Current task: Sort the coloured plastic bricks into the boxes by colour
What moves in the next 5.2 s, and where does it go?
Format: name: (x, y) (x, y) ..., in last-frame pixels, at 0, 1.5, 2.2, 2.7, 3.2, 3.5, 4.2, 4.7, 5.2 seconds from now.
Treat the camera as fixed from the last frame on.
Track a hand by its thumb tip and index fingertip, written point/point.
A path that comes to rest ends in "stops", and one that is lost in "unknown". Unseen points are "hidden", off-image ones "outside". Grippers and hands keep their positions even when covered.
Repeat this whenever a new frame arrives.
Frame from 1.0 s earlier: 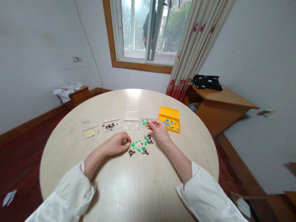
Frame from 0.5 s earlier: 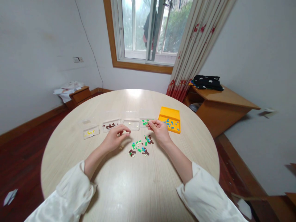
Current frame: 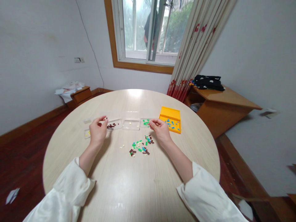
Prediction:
small brown brick: hidden (125, 125) (110, 118) hidden hidden hidden hidden hidden hidden
left hand: (107, 120)/(106, 116) (124, 126)/(126, 126) (110, 119)/(110, 121) (108, 118)/(96, 108) (132, 135)/(126, 142) (104, 127)/(103, 128) (104, 121)/(105, 121) (130, 129)/(131, 129) (136, 135)/(137, 135)
right hand: (148, 121)/(150, 123) (140, 132)/(138, 122) (145, 139)/(146, 139) (146, 138)/(145, 139) (145, 137)/(145, 138) (145, 137)/(145, 139) (144, 136)/(144, 137) (142, 133)/(140, 134) (140, 136)/(136, 136)

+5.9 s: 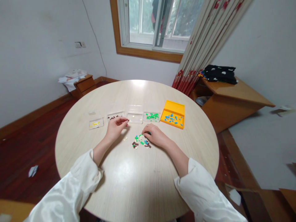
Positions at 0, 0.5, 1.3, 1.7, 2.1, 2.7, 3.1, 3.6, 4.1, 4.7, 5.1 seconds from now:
small green brick: hidden hidden hidden hidden hidden (136, 137) (137, 137) (135, 129) (136, 128) hidden hidden
left hand: (128, 122)/(128, 121) (110, 116)/(110, 110) (130, 125)/(129, 127) (135, 134)/(138, 134) (136, 137)/(136, 139) (135, 138)/(135, 140) (134, 137)/(135, 139) (132, 130)/(133, 131) (135, 129)/(133, 130) (134, 129)/(134, 130) (135, 136)/(138, 137)
right hand: (145, 134)/(142, 136) (156, 119)/(153, 119) (159, 131)/(158, 132) (158, 129)/(157, 131) (158, 117)/(155, 114) (141, 135)/(138, 137) (142, 134)/(140, 137) (156, 115)/(155, 114) (153, 117)/(150, 113) (146, 121)/(144, 121) (161, 111)/(160, 107)

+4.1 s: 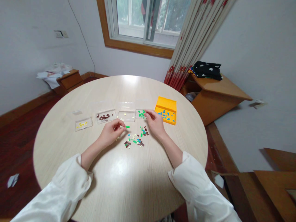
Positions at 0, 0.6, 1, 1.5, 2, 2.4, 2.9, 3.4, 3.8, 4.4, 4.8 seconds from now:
pile of mixed coloured bricks: (136, 138) (136, 138) (136, 138) (136, 138) (136, 138) (136, 138) (133, 144) (127, 150) (118, 152) hidden hidden
small blue brick: hidden hidden (129, 134) (128, 128) (165, 107) hidden hidden hidden hidden hidden hidden
left hand: (126, 128)/(124, 129) (126, 128)/(126, 128) (127, 135)/(130, 136) (129, 129)/(130, 130) (117, 120)/(112, 130) (110, 118)/(110, 126) (129, 138)/(125, 127) (126, 135)/(127, 125) (116, 132)/(119, 127) (123, 133)/(125, 129) (129, 132)/(130, 129)
right hand: (146, 114)/(142, 111) (138, 119)/(135, 119) (153, 108)/(153, 103) (127, 130)/(126, 129) (166, 106)/(165, 110) (171, 109)/(169, 108) (136, 134)/(138, 126) (127, 139)/(127, 129) (119, 144)/(120, 131) (121, 142)/(117, 133) (124, 134)/(119, 133)

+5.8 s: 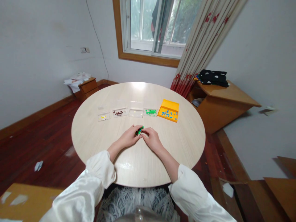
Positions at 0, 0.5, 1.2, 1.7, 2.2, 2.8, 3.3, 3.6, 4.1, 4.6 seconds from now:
small brown brick: hidden hidden (145, 125) (139, 120) (117, 110) hidden hidden hidden hidden hidden
small brown brick: hidden hidden hidden hidden hidden (142, 126) (141, 122) (141, 120) (122, 111) hidden
left hand: (142, 136)/(144, 127) (131, 125)/(131, 126) (126, 126)/(123, 129) (138, 121)/(141, 122) (118, 111)/(118, 112) (117, 110)/(117, 110) (143, 123)/(143, 124) (142, 122)/(142, 123) (123, 110)/(121, 113) (120, 108)/(119, 114)
right hand: (142, 135)/(140, 132) (142, 132)/(142, 132) (145, 127)/(146, 127) (141, 121)/(139, 122) (145, 128)/(140, 127) (144, 127)/(142, 127) (143, 123)/(141, 123) (143, 122)/(141, 122) (146, 127)/(145, 128) (145, 129)/(146, 128)

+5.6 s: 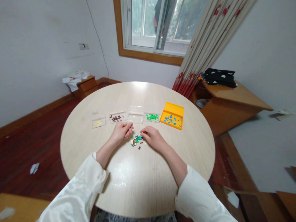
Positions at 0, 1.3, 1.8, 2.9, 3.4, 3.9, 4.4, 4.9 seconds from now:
left hand: (135, 121)/(133, 128) (118, 113)/(120, 121) (123, 118)/(139, 129) (106, 114)/(124, 112) (105, 114)/(123, 113) (109, 114)/(126, 112) (112, 114)/(127, 113) (117, 116)/(131, 115)
right hand: (141, 134)/(140, 134) (143, 138)/(141, 139) (141, 138)/(139, 136) (133, 145)/(133, 144) (134, 146)/(134, 149) (137, 144)/(133, 146) (138, 137)/(133, 135) (146, 125)/(150, 117)

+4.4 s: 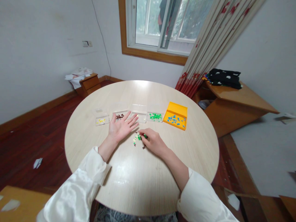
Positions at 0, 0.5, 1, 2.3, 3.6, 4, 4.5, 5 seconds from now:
small brown brick: hidden (149, 126) (145, 124) (118, 113) hidden hidden hidden hidden
left hand: (116, 112)/(131, 111) (121, 114)/(135, 114) (130, 120)/(143, 124) (115, 116)/(118, 110) (137, 135)/(140, 134) (136, 132)/(137, 134) (135, 125)/(132, 131) (122, 115)/(123, 114)
right hand: (142, 136)/(137, 134) (150, 125)/(155, 116) (151, 124)/(153, 115) (144, 132)/(142, 125) (149, 134)/(144, 135) (146, 138)/(142, 135) (145, 139)/(143, 137) (145, 137)/(145, 138)

